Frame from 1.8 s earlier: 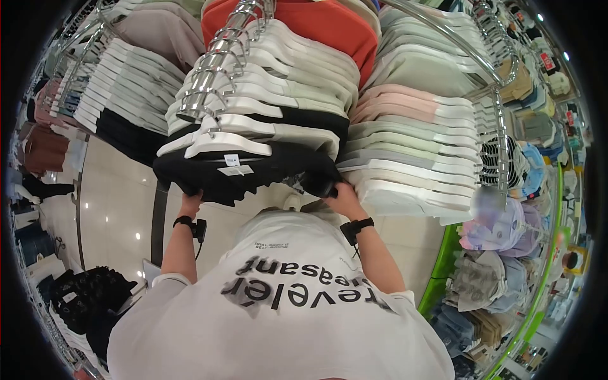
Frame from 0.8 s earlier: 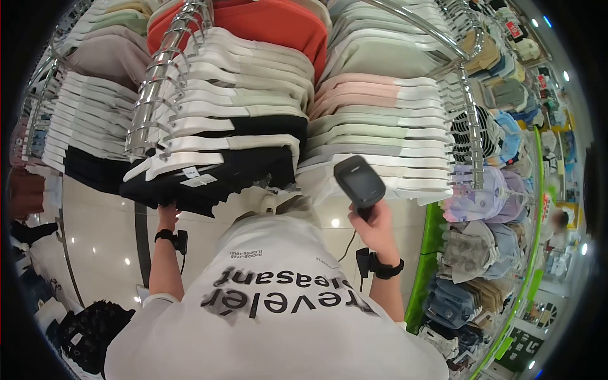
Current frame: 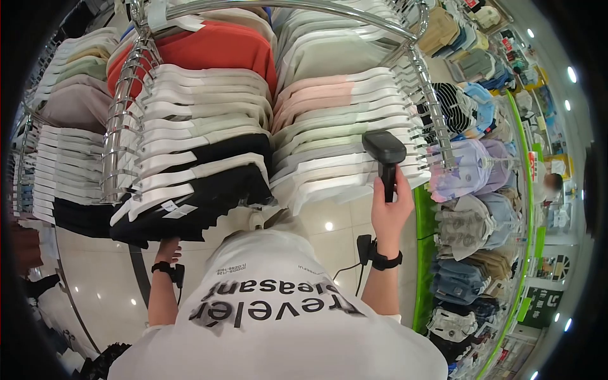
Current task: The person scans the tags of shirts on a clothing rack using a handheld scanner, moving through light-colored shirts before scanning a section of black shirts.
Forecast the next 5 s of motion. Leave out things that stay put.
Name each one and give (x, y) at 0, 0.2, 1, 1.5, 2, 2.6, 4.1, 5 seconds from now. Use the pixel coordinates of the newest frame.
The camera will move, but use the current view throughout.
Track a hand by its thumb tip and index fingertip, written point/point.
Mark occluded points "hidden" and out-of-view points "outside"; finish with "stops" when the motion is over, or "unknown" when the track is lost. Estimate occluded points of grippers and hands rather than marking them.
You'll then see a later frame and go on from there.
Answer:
black handheld barcode scanner: (386, 158) (371, 157) (234, 116) (231, 118) (260, 120) (300, 143) (257, 198) (306, 211)
left hand: (177, 237)/(174, 239) (191, 229)/(192, 232) (109, 212)/(102, 207) (115, 214)/(113, 206) (117, 211)/(115, 203) (118, 206)/(117, 199) (123, 210)/(115, 209) (97, 208)/(107, 207)
right hand: (378, 181)/(393, 166) (368, 179)/(383, 163) (240, 139)/(248, 117) (236, 141)/(244, 115) (262, 144)/(272, 121) (299, 165)/(311, 144) (261, 211)/(259, 172) (302, 229)/(300, 206)

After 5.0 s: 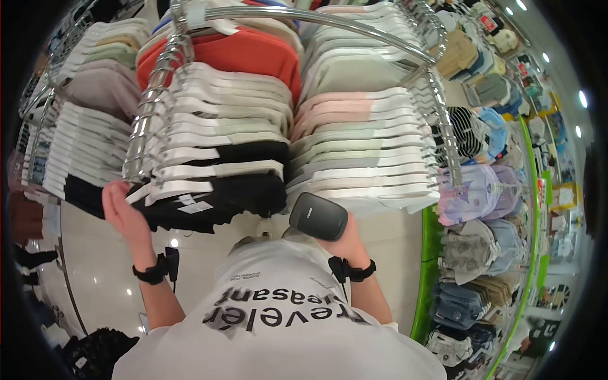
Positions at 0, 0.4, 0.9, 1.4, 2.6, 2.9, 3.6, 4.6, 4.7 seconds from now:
black handheld barcode scanner: (318, 218) (368, 219) (403, 217) (400, 203) (402, 207) (400, 210) (393, 212) (390, 216) (390, 216)
white shirt on white hanger: (375, 202) (375, 202) (375, 202) (375, 202) (382, 209) (386, 208) (382, 208) (392, 207) (393, 209)
left hand: (115, 187)/(125, 189) (122, 186)/(127, 188) (149, 181)/(137, 188) (184, 200)/(169, 201) (351, 215)/(352, 201) stops
right hand: (312, 234)/(313, 212) (365, 233)/(368, 217) (402, 229)/(404, 228) (401, 213)/(402, 217) (411, 206)/(408, 214) (409, 206)/(406, 219) (405, 227)/(404, 207) (425, 216)/(425, 204) (440, 207)/(448, 196)

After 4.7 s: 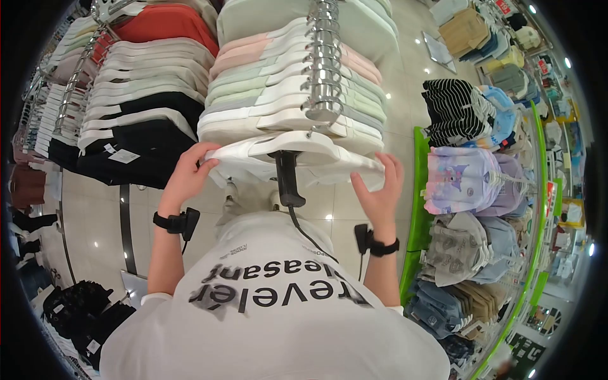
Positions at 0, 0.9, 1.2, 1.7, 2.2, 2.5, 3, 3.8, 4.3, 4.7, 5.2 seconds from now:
black handheld barcode scanner: (287, 173) (287, 173) (287, 173) (287, 173) (287, 173) (287, 173) (287, 173) (287, 173) (290, 171) (296, 171) (360, 176)
white shirt on white hanger: (296, 166) (296, 173) (296, 175) (289, 175) (289, 177) (285, 176) (282, 180) (279, 178) (270, 172) (266, 164) (317, 164)
left hand: (217, 162)/(218, 150) (219, 159)/(221, 157) (225, 168)/(226, 160) (225, 167)/(222, 161) (220, 166)/(221, 165) (231, 181)/(226, 167) (216, 171)/(214, 167) (216, 168)/(217, 170) (217, 172)/(215, 168) (211, 180)/(210, 174) (191, 151)/(182, 136)
right hand: (359, 169)/(376, 155) (358, 170)/(359, 167) (344, 181)/(350, 170) (343, 183)/(348, 174) (343, 186)/(346, 176) (323, 207)/(328, 187) (345, 191)/(344, 183) (342, 203)/(354, 208) (279, 195)/(303, 160) (301, 211)/(310, 171) (355, 224)/(349, 198)

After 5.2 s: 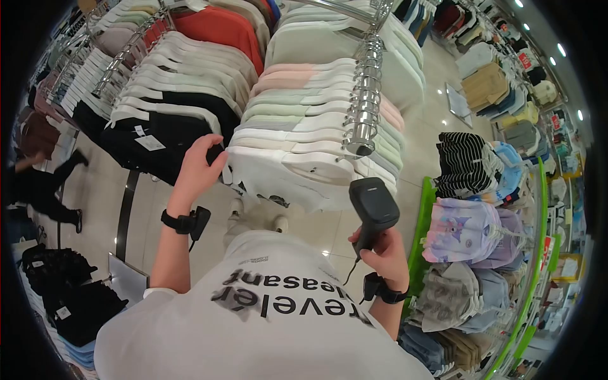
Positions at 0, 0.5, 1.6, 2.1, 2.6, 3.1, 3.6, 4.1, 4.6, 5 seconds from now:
black handheld barcode scanner: (373, 210) (414, 216) (414, 247) (442, 218) (448, 203) (446, 199) (443, 200) (440, 197) (441, 197) (424, 186)
left hand: (226, 155)/(219, 139) (347, 173)/(334, 119) (358, 153)/(359, 137) (360, 156)/(356, 120) (355, 144)/(328, 119) (353, 142)/(330, 118) (351, 140)/(333, 116) (357, 142)/(335, 119) (357, 142)/(338, 119) (362, 144)/(340, 118)
right hand: (364, 251)/(362, 227) (390, 245)/(398, 225) (385, 257)/(398, 247) (428, 229)/(433, 223) (442, 219)/(444, 213) (442, 216)/(444, 210) (440, 217)/(441, 211) (437, 215)/(438, 202) (438, 210)/(439, 207) (421, 197)/(421, 191)

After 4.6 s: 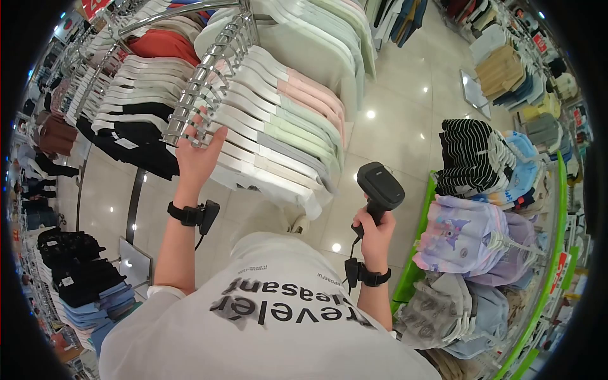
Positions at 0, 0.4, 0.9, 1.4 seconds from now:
black handheld barcode scanner: (379, 192) (361, 177) (328, 172) (328, 174)
left hand: (223, 131)/(207, 111) (223, 132)/(207, 110) (227, 136)/(207, 109) (228, 142)/(210, 112)
right hand: (360, 209)/(364, 205) (343, 191)/(347, 183) (312, 187)/(316, 183) (311, 192)/(319, 184)

